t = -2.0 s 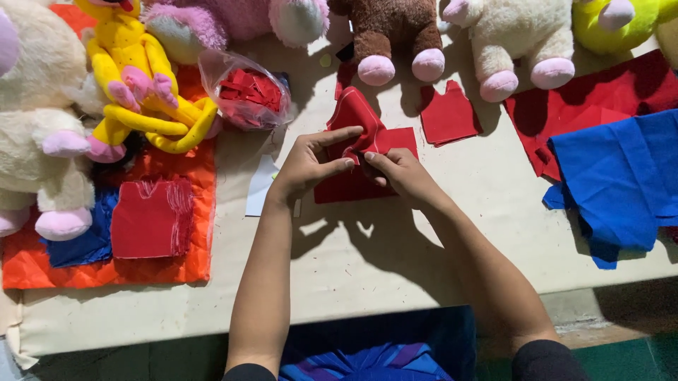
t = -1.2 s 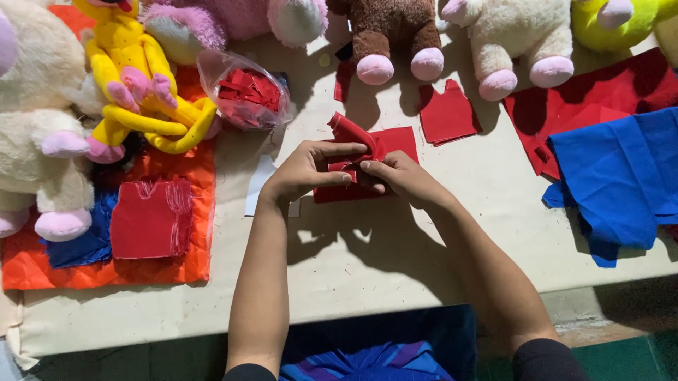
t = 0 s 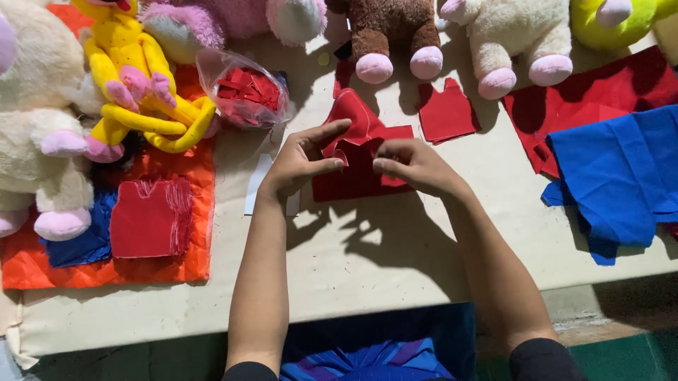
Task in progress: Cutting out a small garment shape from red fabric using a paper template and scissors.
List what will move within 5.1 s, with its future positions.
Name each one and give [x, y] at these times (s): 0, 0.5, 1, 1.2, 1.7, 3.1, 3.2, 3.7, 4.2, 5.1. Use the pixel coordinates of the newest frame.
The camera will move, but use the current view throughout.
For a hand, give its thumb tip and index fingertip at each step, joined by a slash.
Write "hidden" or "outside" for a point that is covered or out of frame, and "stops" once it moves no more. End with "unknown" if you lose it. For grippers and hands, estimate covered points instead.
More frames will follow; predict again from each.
red fabric piece with chalk outline: [354, 125] [356, 123] [355, 117] [355, 117] [365, 129] [356, 133] [352, 125] [352, 122] [378, 122] [326, 113]
small black thread snips: [379, 164] [396, 138] [402, 123] [400, 125] [418, 110] [424, 112] [413, 119] [400, 126] [451, 120] [374, 146]
left hand: [345, 169]/[347, 122] [350, 168]/[351, 123] [315, 132]/[312, 118] [254, 81]/[252, 76] [344, 130]/[326, 106] [336, 133]/[343, 103] [334, 131]/[335, 98] [345, 134]/[337, 102] [334, 132]/[345, 107] [341, 127]/[310, 105]
right hand: [373, 163]/[374, 167] [385, 140]/[379, 124] [392, 130]/[390, 110] [389, 132]/[388, 112] [399, 117]/[392, 113] [397, 118]/[406, 100] [393, 121]/[391, 110] [375, 137]/[379, 130] [423, 105]/[432, 121] [381, 122]/[362, 155]

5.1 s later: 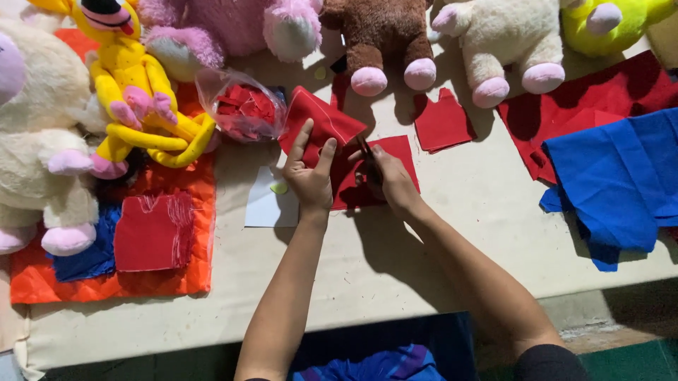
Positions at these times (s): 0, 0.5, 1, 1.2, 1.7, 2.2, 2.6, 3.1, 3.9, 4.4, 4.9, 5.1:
left hand: [335, 140]/[305, 119] [343, 144]/[313, 118] [347, 144]/[315, 118] [351, 145]/[317, 119] [348, 144]/[316, 118] [352, 146]/[319, 119] [355, 149]/[321, 119] [355, 149]/[321, 119] [355, 149]/[320, 118] [344, 143]/[313, 120] [359, 149]/[324, 119] [361, 150]/[326, 122]
right hand: [374, 134]/[357, 166] [364, 143]/[359, 173] [366, 148]/[361, 172] [365, 147]/[362, 171] [365, 148]/[363, 172] [368, 149]/[362, 171] [368, 147]/[365, 174] [372, 148]/[371, 171] [371, 150]/[367, 171] [367, 154]/[363, 172] [369, 149]/[367, 171] [371, 151]/[370, 175]

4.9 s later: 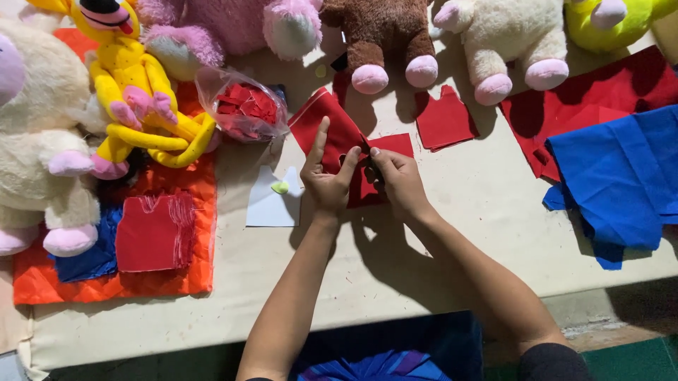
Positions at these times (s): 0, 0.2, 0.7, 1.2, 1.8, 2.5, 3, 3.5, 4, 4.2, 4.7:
red fabric piece with chalk outline: [332, 128] [333, 130] [336, 133] [340, 133] [345, 138] [348, 141] [350, 141] stops
left hand: [361, 148]/[325, 118] [363, 149]/[327, 121] [364, 151]/[329, 121] [367, 153]/[331, 122] [371, 155]/[332, 125] [371, 156]/[330, 129] stops
right hand: [371, 148]/[369, 170] [373, 150]/[372, 174] [376, 148]/[375, 174] [378, 147]/[378, 172] [382, 148]/[382, 173] [379, 145]/[382, 173] [381, 145]/[381, 171] [385, 146]/[383, 171] stops

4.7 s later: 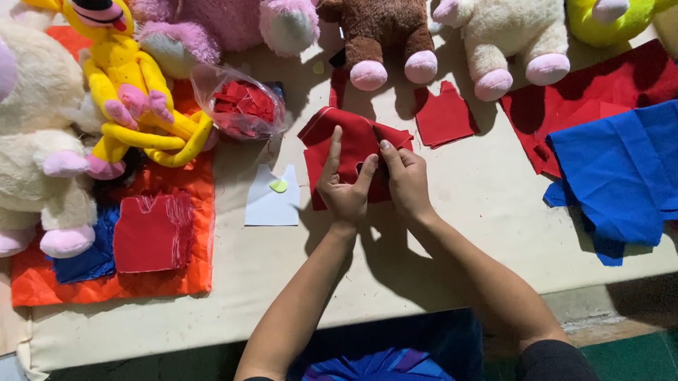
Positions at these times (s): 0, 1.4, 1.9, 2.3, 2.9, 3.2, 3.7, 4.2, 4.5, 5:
red fabric piece with chalk outline: [353, 139] [348, 123] [352, 124] [355, 126] [358, 127] [358, 126] [356, 127] [348, 131] [332, 118] [364, 153]
small black thread snips: [382, 151] [371, 154] [381, 151] [383, 151] [387, 150] [386, 150] [385, 149] [390, 137] [390, 135] [403, 130]
left hand: [374, 156]/[334, 128] [352, 146]/[328, 111] [364, 151]/[336, 114] [368, 153]/[340, 116] [373, 157]/[343, 116] [373, 157]/[343, 117] [372, 156]/[341, 116] [330, 147]/[308, 122] [300, 133]/[300, 130] [343, 154]/[338, 136]
right hand: [385, 143]/[385, 170] [369, 142]/[371, 162] [382, 133]/[379, 158] [385, 134]/[384, 159] [390, 134]/[387, 157] [390, 134]/[386, 155] [388, 132]/[385, 152] [375, 149]/[386, 127] [390, 141]/[385, 129] [402, 144]/[391, 129]

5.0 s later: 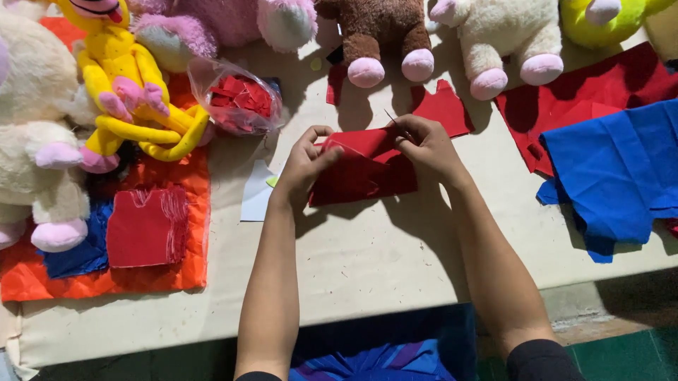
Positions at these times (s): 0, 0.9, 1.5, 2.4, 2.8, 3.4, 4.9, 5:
small black thread snips: [400, 128] [382, 161] [375, 160] stops
left hand: [341, 151]/[336, 133] [349, 158]/[344, 125] [355, 164]/[348, 124] [357, 166]/[351, 126] [356, 167]/[350, 124] [357, 168]/[350, 124] [365, 175]/[360, 124] [366, 175]/[358, 125]
right hand: [400, 142]/[389, 127] [384, 142]/[377, 166] [376, 151]/[380, 177] [374, 152]/[362, 160] [372, 152]/[361, 157] [370, 151]/[360, 161] stops

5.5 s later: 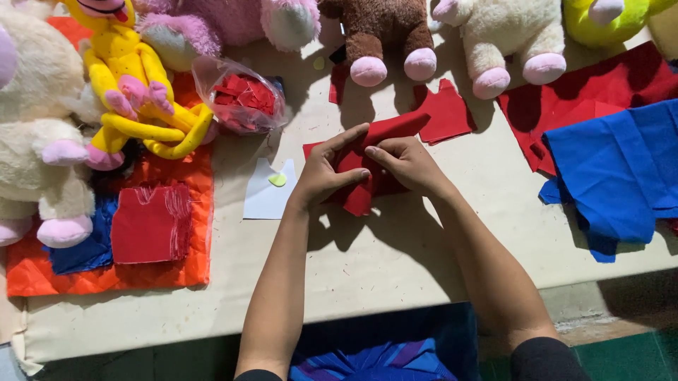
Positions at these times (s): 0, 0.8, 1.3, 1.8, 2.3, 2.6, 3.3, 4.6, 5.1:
red fabric piece with chalk outline: [364, 153] [366, 153] [366, 150] [366, 151] [369, 158] [365, 171] [356, 139] [335, 134] [341, 133]
small black thread snips: [372, 158] [373, 159] [374, 159] [374, 161] [427, 110] [410, 123] [393, 140] [358, 162] [362, 156]
left hand: [371, 177]/[365, 123] [376, 182]/[368, 121] [374, 183]/[364, 117] [374, 184]/[364, 117] [369, 183]/[361, 117] [362, 181]/[367, 121] [326, 124]/[333, 137] [326, 133]/[318, 120] [324, 128]/[317, 119]
right hand: [371, 151]/[374, 168] [369, 150]/[375, 168] [371, 151]/[377, 169] [372, 152]/[378, 169] [408, 114]/[412, 111] [392, 142]/[398, 139] [376, 162]/[384, 156] [358, 146]/[356, 178] [367, 141]/[357, 167]

